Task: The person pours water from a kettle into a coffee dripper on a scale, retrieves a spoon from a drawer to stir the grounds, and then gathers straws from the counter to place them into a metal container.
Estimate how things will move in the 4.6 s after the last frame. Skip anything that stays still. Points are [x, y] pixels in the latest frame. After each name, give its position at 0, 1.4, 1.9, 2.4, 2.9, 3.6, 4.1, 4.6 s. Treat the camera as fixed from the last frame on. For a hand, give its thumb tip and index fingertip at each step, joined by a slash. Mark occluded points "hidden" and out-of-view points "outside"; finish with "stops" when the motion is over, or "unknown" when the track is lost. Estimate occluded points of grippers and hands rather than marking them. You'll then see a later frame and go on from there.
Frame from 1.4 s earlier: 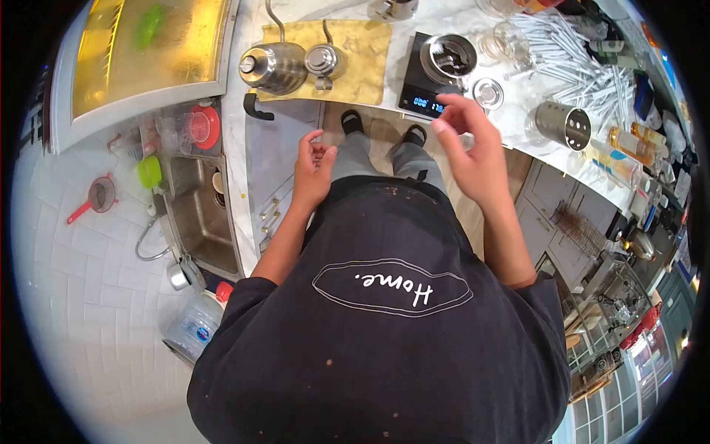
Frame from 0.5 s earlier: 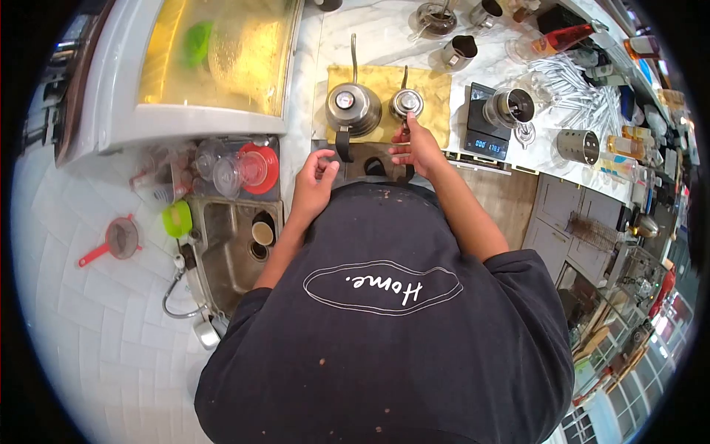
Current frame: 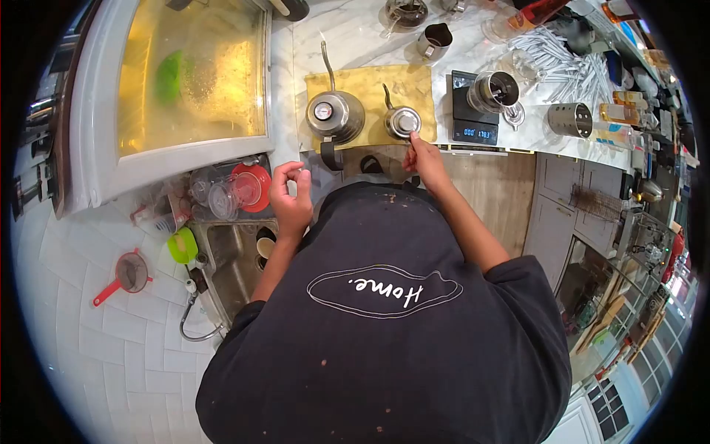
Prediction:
small steel gooseneck kettle: [403, 122] [539, 142] [541, 139] [546, 142] [549, 146] [549, 153] [552, 145] [556, 149]
left hand: [306, 169]/[301, 163] [429, 102]/[422, 81] [430, 102]/[422, 78] unknown
right hand: [414, 129]/[411, 155] [550, 150]/[540, 173] [551, 150]/[547, 175] [559, 154]/[553, 180] [564, 159]/[558, 182] [564, 166]/[558, 189] [569, 159]/[562, 183] [571, 163]/[564, 186]

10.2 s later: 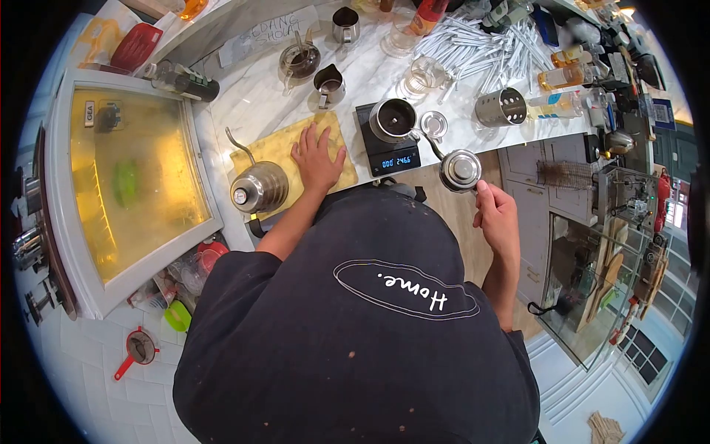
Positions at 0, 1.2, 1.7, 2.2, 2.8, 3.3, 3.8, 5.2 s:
small steel gooseneck kettle: [460, 170] [459, 153] [457, 161] [452, 151] [453, 149] [458, 148] [459, 131] [454, 113]
right hand: [481, 177]/[479, 203] [481, 163]/[478, 188] [479, 166]/[478, 192] [475, 160]/[473, 184] [475, 156]/[474, 182] [480, 155]/[481, 181] [478, 132]/[488, 156] [474, 111]/[486, 128]

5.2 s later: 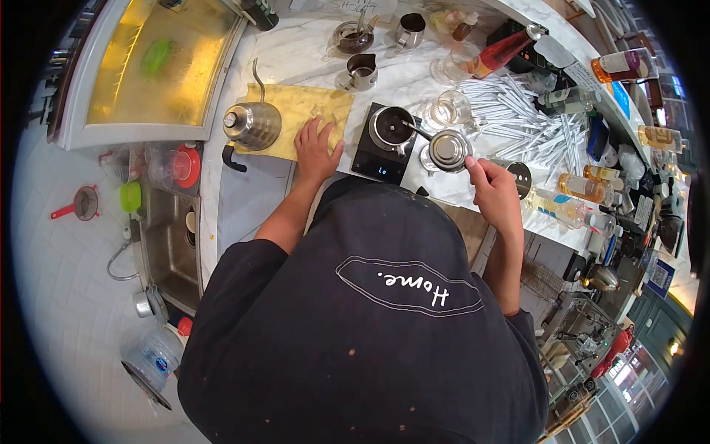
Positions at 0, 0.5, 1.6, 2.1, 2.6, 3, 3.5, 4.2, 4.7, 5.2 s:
small steel gooseneck kettle: [449, 150] [456, 160] [452, 154] [458, 157] [455, 160] [457, 151] [461, 159] [459, 155] [459, 157] [456, 161]
right hand: [468, 157]/[474, 181] [475, 166]/[480, 186] [471, 161]/[477, 181] [477, 164]/[480, 185] [475, 165]/[480, 184] [476, 162]/[479, 179] [478, 168]/[482, 184] stops

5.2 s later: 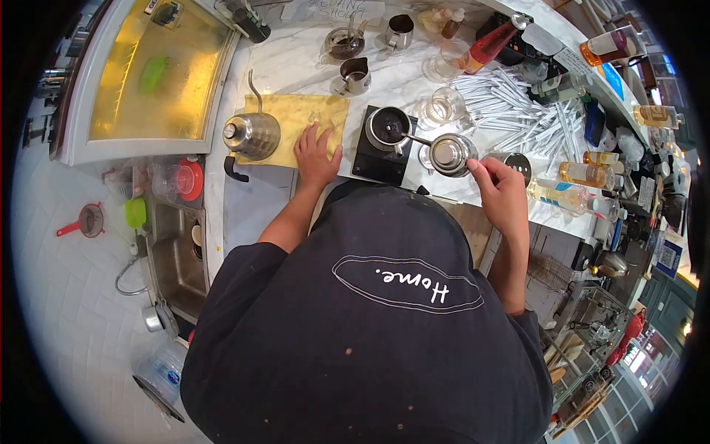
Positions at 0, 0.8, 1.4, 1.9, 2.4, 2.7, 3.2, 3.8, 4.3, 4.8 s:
small steel gooseneck kettle: [453, 155] [450, 148] [446, 145] [455, 146] [449, 158] [442, 150] [440, 160] [436, 161] [437, 163] [430, 163]
right hand: [471, 160]/[477, 173] [471, 155]/[476, 171] [467, 152]/[472, 166] [473, 153]/[478, 167] [469, 162]/[473, 175] [461, 156]/[466, 173] [456, 170]/[458, 185] [450, 171]/[451, 189] [452, 172]/[454, 191] [448, 172]/[450, 186]

